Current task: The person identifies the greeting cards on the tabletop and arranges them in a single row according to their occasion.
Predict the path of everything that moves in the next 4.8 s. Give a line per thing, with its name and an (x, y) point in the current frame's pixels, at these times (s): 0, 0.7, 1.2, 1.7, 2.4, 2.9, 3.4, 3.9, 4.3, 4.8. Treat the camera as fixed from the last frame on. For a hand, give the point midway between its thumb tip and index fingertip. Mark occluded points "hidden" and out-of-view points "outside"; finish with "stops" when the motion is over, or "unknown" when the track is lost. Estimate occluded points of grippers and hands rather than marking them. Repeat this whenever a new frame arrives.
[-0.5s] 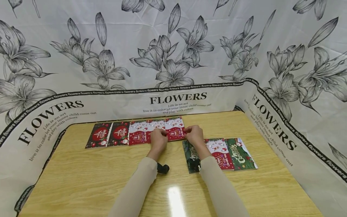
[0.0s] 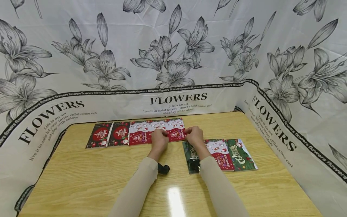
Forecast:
left hand: (173, 136) (174, 135) (175, 135) (175, 135) (180, 132) (190, 135) (202, 139) (209, 143) (212, 144) (213, 143)
right hand: (191, 134) (191, 135) (191, 135) (190, 134) (192, 131) (200, 129) (212, 131) (221, 134) (226, 137) (228, 141)

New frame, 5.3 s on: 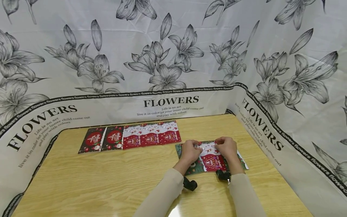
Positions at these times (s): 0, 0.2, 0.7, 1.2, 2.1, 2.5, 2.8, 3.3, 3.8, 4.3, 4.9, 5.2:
red and white Christmas card: (211, 157) (212, 157) (212, 156) (214, 157) (213, 156) (213, 155) (214, 154) (213, 149) (212, 147) (211, 145) (204, 136) (199, 134)
left hand: (206, 145) (206, 145) (206, 144) (207, 146) (205, 145) (204, 144) (205, 145) (210, 153) (210, 156) (209, 152) (203, 144) (198, 141)
right hand: (220, 143) (221, 144) (221, 144) (221, 144) (220, 142) (220, 140) (220, 138) (222, 134) (222, 134) (220, 133) (216, 134) (214, 135)

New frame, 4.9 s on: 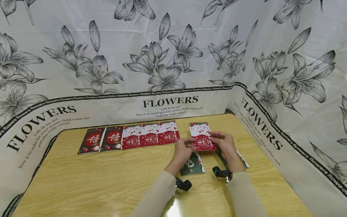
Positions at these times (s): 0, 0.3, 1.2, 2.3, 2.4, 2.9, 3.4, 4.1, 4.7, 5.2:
red and white Christmas card: (202, 136) (198, 134) (192, 130) (186, 129) stops
left hand: (202, 143) (198, 141) (191, 136) (185, 135) (184, 135) (185, 137) (185, 137) (186, 137) stops
right hand: (215, 134) (213, 135) (208, 135) (201, 133) stops

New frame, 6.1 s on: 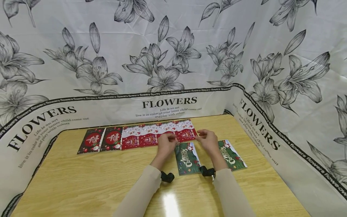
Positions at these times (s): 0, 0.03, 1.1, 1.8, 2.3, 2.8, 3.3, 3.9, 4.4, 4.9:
green Christmas card: (188, 158) (188, 158) (188, 158) (188, 158) (186, 159) (183, 156) (182, 154) (187, 144) (188, 142) (182, 136)
left hand: (182, 138) (182, 139) (179, 146) (180, 147) (182, 148) (178, 145) (175, 143) (183, 151) (183, 151) (179, 147)
right hand: (202, 134) (202, 134) (197, 141) (196, 145) (195, 146) (193, 144) (192, 144) (200, 137) (201, 136) (195, 138)

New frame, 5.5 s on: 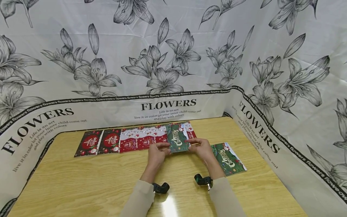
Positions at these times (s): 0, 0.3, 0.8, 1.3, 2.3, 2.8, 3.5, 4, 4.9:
green Christmas card: (178, 137) (179, 137) (184, 133) (192, 131) (200, 128) (202, 128) stops
left hand: (176, 147) (177, 147) (182, 143) (189, 140) (203, 138) (205, 139) stops
right hand: (193, 143) (194, 143) (199, 139) (207, 136) (217, 133) stops

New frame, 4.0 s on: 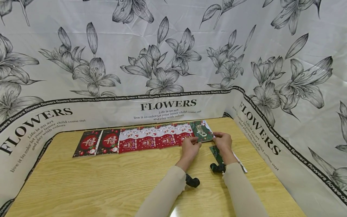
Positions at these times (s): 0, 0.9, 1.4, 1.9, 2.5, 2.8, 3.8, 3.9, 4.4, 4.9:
green Christmas card: (218, 157) (218, 157) (218, 157) (218, 157) (218, 157) (218, 157) (218, 157) (218, 157) (231, 165) (233, 165)
left hand: (205, 140) (206, 140) (206, 140) (206, 140) (206, 140) (208, 141) (219, 149) (220, 149) stops
right hand: (218, 135) (218, 136) (217, 136) (217, 136) (218, 136) (220, 135) (229, 139) (230, 140) (232, 144) (231, 145)

